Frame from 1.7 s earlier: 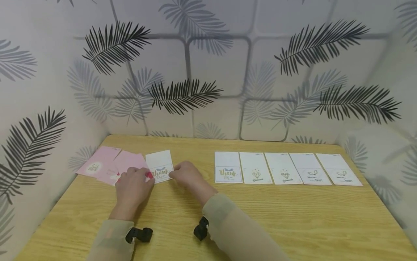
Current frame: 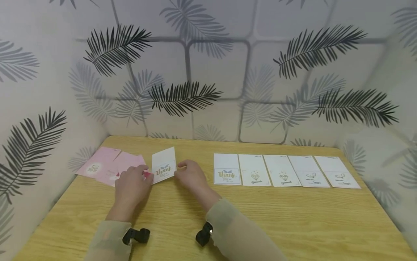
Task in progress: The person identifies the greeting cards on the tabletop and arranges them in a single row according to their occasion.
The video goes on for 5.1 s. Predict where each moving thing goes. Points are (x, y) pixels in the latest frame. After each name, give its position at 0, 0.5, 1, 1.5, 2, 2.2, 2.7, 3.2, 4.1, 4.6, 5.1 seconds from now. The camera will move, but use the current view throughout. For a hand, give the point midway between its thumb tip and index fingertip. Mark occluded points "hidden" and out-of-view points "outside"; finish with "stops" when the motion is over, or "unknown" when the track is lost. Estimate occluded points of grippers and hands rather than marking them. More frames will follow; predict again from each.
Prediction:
white thank-you card with gold lettering: (164, 165) (175, 160) (187, 157) (193, 154) (198, 160) (199, 161) (200, 165) stops
left hand: (155, 169) (163, 165) (175, 162) (182, 161) (187, 164) (188, 166) (190, 169) (191, 170) stops
right hand: (181, 167) (190, 164) (201, 161) (207, 163) (214, 168) (213, 170) (214, 171) (213, 174) (210, 176) stops

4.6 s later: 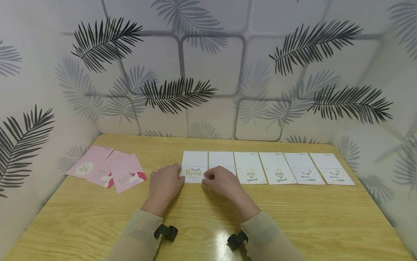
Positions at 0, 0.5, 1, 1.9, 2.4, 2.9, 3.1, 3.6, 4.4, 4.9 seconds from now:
left hand: (185, 171) (186, 171) (186, 171) (186, 171) (181, 170) (163, 166) (154, 166) (136, 168) (123, 173) (122, 175)
right hand: (205, 177) (206, 178) (206, 173) (207, 178) (206, 172) (190, 166) (182, 166) (165, 169) (151, 171) (151, 178)

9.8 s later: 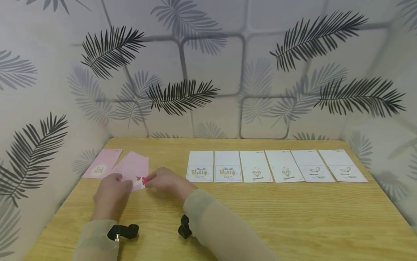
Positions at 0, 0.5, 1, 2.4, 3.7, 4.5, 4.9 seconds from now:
pink card with red flowers and butterfly: (134, 170) (134, 171) (136, 172) (135, 172) (135, 173) (144, 163) (155, 159)
pink card with red flowers and butterfly: (118, 169) (118, 170) (120, 168) (119, 170) (125, 164) stops
left hand: (132, 175) (132, 179) (135, 177) (135, 181) (127, 170) (139, 162) (146, 160)
right hand: (152, 180) (153, 180) (154, 176) (155, 179) (155, 180) (160, 172) (170, 166)

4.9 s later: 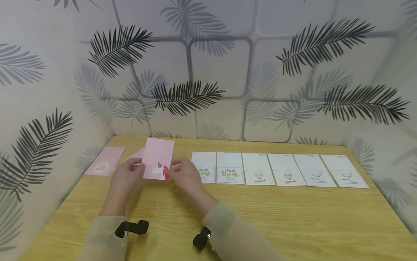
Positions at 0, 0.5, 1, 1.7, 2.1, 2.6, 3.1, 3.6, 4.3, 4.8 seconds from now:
pink card with red flowers and butterfly: (158, 159) (170, 157) (176, 160) (174, 164) stops
left hand: (149, 159) (161, 160) (168, 161) (166, 164) (167, 167) (167, 168) (167, 169) (158, 163) (133, 160) (132, 162)
right hand: (173, 166) (186, 164) (192, 167) (187, 173) (187, 176) (187, 177) (186, 176) (185, 173) (167, 173) (155, 174)

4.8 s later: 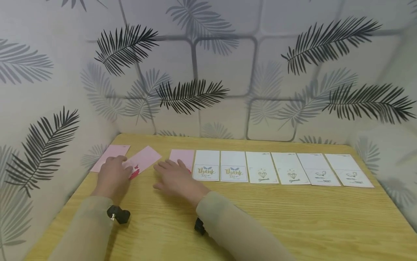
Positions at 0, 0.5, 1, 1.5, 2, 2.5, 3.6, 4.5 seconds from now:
pink card with red flowers and butterfly: (140, 161) (140, 161) (140, 161) (140, 165) (139, 165) (139, 166) (145, 158) (153, 161)
left hand: (136, 160) (138, 161) (139, 163) (140, 169) (139, 170) (136, 164) (139, 160) (145, 162)

